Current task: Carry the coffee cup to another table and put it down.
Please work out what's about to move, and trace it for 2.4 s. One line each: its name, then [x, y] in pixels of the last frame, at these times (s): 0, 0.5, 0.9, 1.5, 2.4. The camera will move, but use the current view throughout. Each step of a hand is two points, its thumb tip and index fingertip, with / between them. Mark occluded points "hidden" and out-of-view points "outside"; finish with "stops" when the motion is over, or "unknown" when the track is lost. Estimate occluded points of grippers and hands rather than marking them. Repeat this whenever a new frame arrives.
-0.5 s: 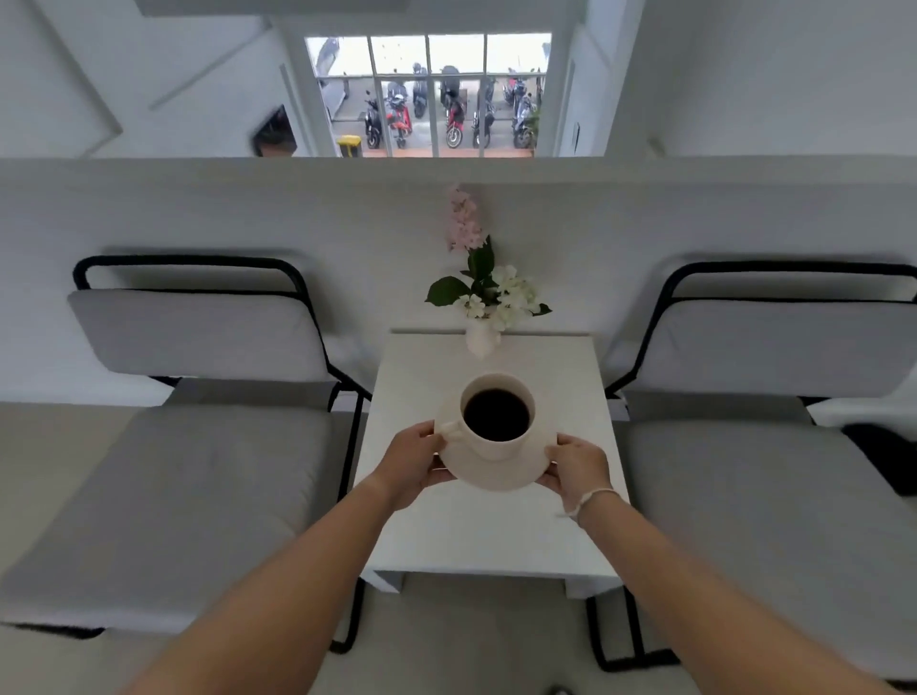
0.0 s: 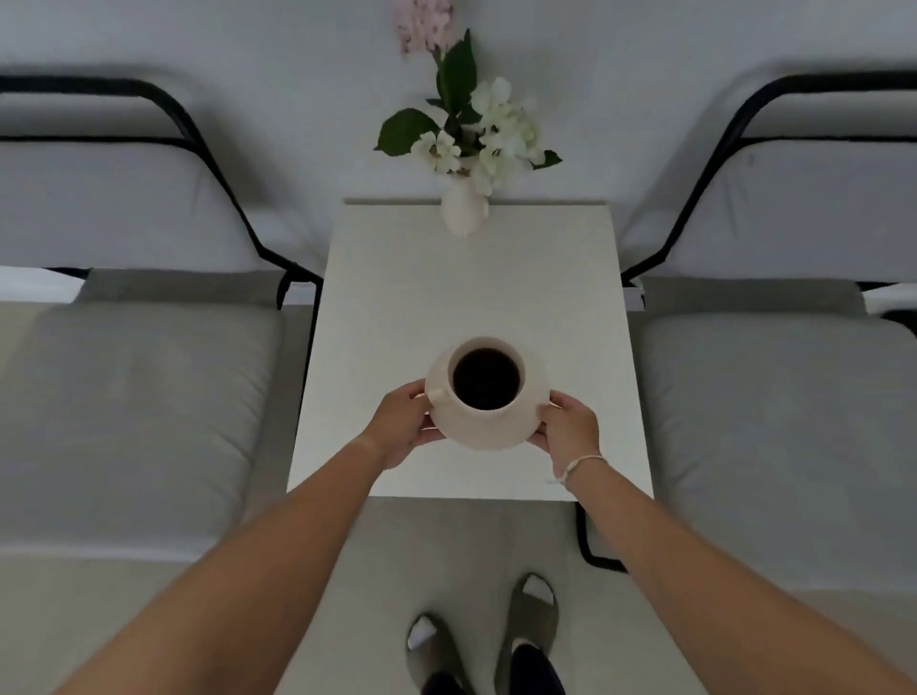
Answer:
left hand: [444, 398]/[457, 384] [442, 406]/[450, 393] [440, 409]/[448, 398] [440, 403]/[447, 394] [435, 402]/[437, 394]
right hand: [540, 415]/[531, 391] [522, 417]/[513, 400] [523, 421]/[517, 417] [516, 424]/[522, 428] [518, 429]/[529, 430]

